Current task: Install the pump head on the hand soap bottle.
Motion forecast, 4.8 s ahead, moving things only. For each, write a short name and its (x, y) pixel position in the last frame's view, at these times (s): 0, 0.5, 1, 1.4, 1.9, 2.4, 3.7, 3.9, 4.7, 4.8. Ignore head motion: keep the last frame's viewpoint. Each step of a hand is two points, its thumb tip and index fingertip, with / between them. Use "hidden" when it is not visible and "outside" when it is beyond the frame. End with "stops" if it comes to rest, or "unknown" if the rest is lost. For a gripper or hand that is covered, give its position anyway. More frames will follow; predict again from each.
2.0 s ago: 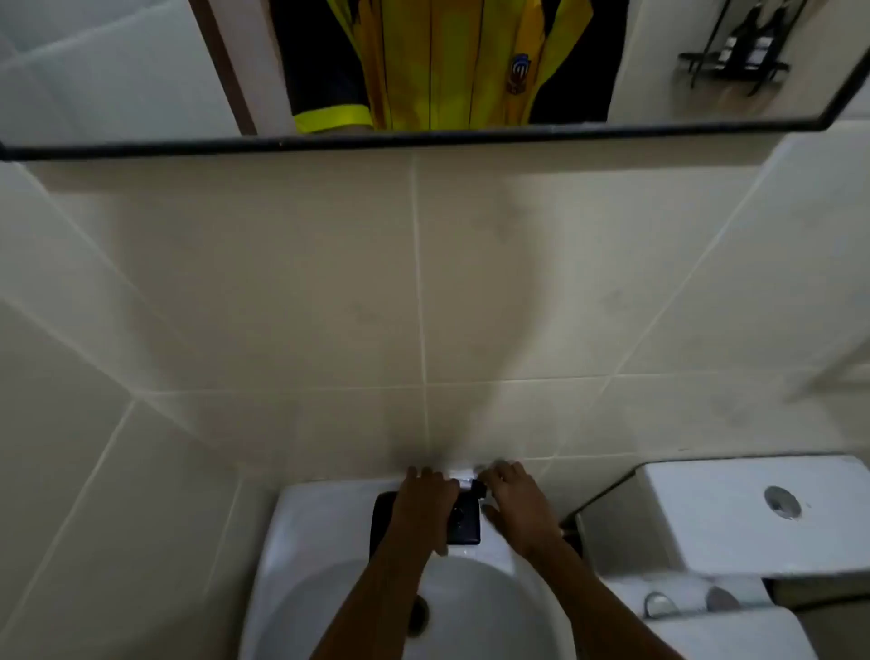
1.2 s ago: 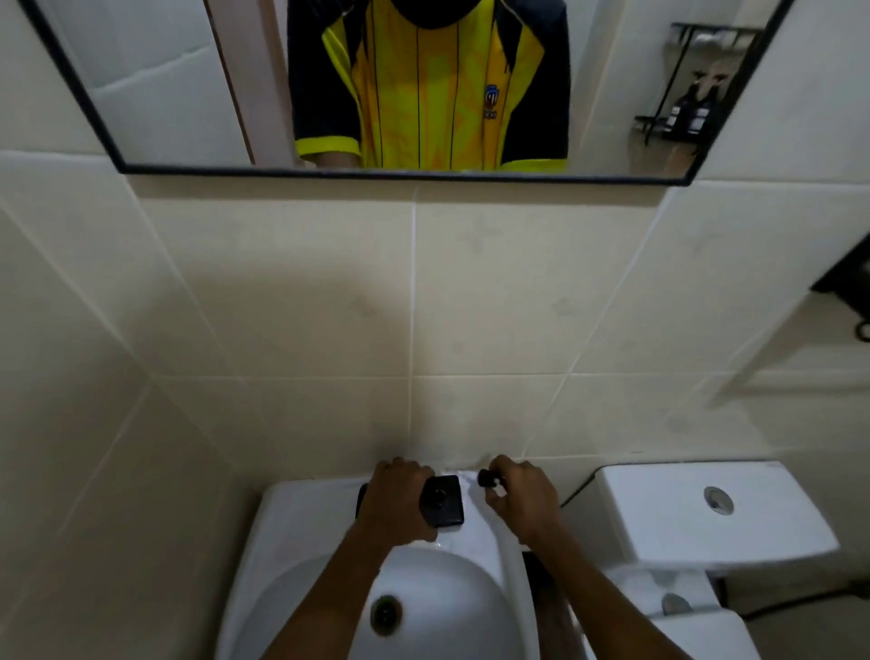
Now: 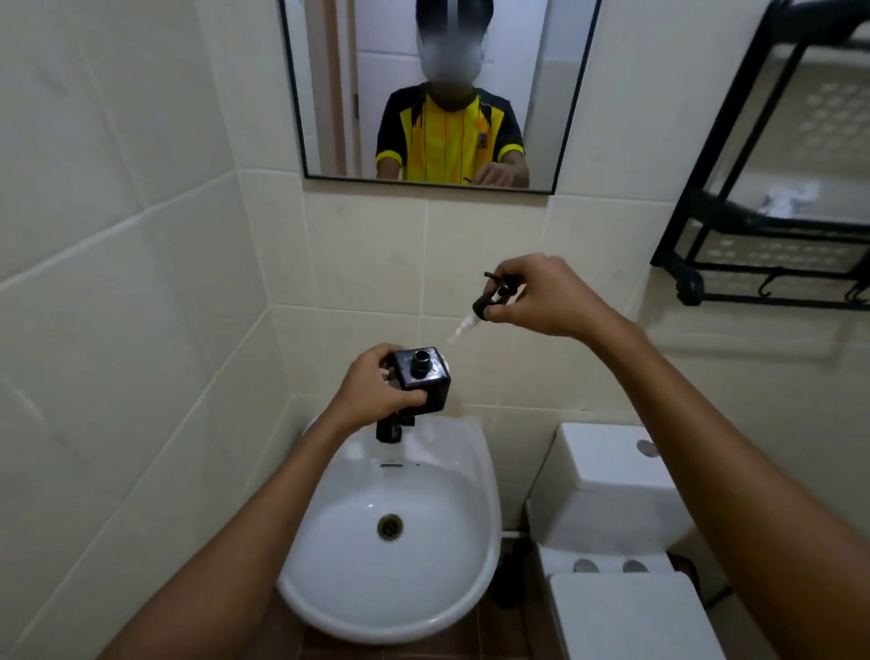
dark square hand soap bottle: (421, 380) (415, 311) (408, 222) (423, 192) (434, 161) (419, 155) (408, 145) (407, 147) stops
black pump head with white stem: (487, 303) (454, 227) (425, 145) (424, 124) (436, 93) (420, 92) (407, 84) stops
left hand: (423, 399)/(413, 358) (413, 325)/(407, 284) (408, 228)/(406, 195) (417, 188)/(421, 164) (430, 150)/(432, 131) (411, 146)/(417, 128) (398, 128)/(407, 113) (399, 128)/(409, 115) (396, 131)/(401, 117) (394, 132)/(402, 119)
right hand: (486, 309)/(491, 299) (447, 235)/(455, 220) (421, 153)/(423, 132) (426, 128)/(422, 95) (435, 107)/(434, 74) (436, 106)/(434, 50) (437, 82)/(433, 25) (427, 87)/(423, 32) (419, 95)/(416, 50) (418, 95)/(414, 50)

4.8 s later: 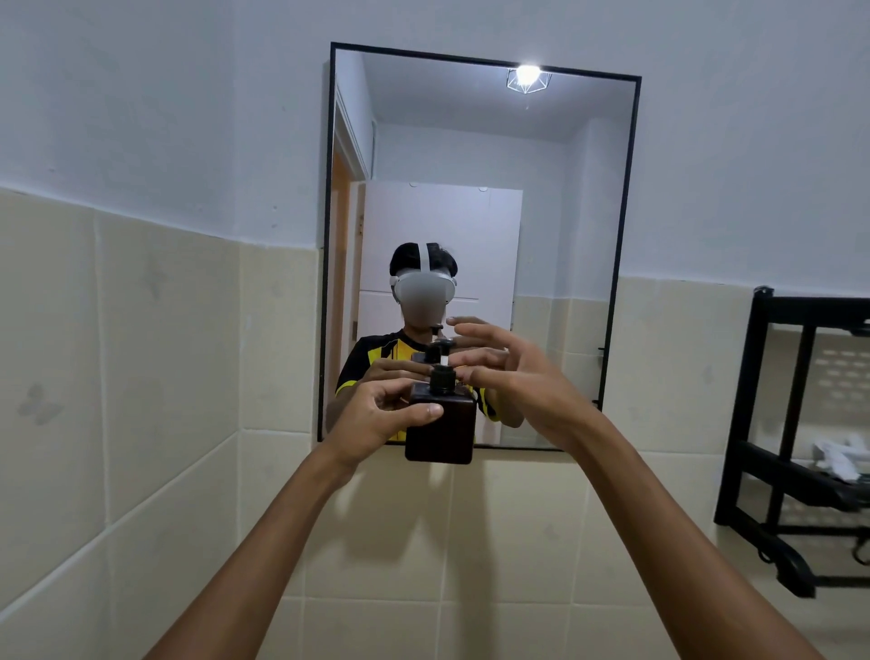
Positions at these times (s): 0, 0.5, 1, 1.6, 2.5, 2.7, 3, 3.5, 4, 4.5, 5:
dark square hand soap bottle: (440, 426) (450, 435) (457, 436) (462, 429) (459, 416) (463, 410) (465, 404) (465, 420) (462, 426) (463, 428) (460, 434)
black pump head with white stem: (443, 366) (453, 376) (459, 378) (465, 375) (463, 353) (468, 349) (466, 343) (466, 357) (464, 362) (465, 363) (462, 370)
left hand: (435, 411)/(439, 391) (445, 418)/(445, 399) (454, 426)/(448, 393) (470, 428)/(455, 393) (439, 393)/(447, 376) (437, 384)/(439, 376) (454, 399)/(455, 373) (452, 421)/(455, 386) (448, 427)/(450, 389) (450, 435)/(449, 394) (443, 434)/(448, 398)
right hand: (463, 377)/(456, 334) (459, 392)/(450, 350) (460, 395)/(452, 359) (460, 387)/(457, 356) (500, 402)/(487, 385) (501, 400)/(496, 384) (492, 394)/(498, 379) (502, 374)/(489, 368) (493, 347)/(480, 341) (491, 358)/(487, 352) (478, 353)/(460, 341)

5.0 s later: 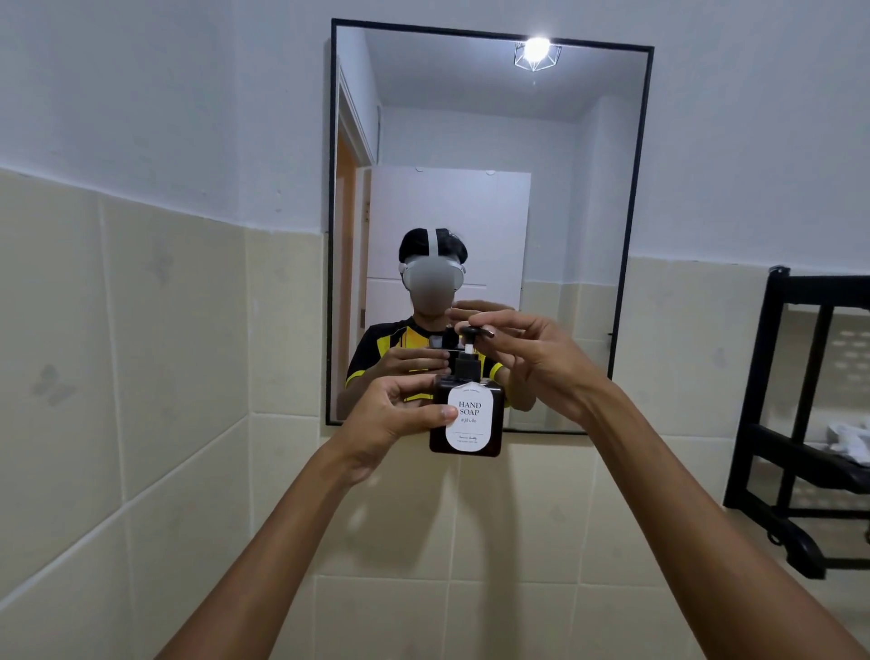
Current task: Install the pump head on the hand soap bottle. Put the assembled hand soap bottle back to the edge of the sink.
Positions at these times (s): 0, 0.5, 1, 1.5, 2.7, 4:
dark square hand soap bottle: (466, 416) (465, 412) (466, 414) (465, 417) (504, 540) outside
black pump head with white stem: (468, 352) (463, 348) (465, 351) (464, 352) (500, 482) outside
left hand: (449, 416)/(454, 381) (452, 418)/(453, 379) (455, 418)/(454, 380) (451, 416)/(454, 381) (490, 555)/(492, 502) outside
right hand: (484, 335)/(466, 323) (475, 330)/(464, 320) (478, 332)/(467, 323) (479, 334)/(468, 320) (522, 564)/(515, 494) outside

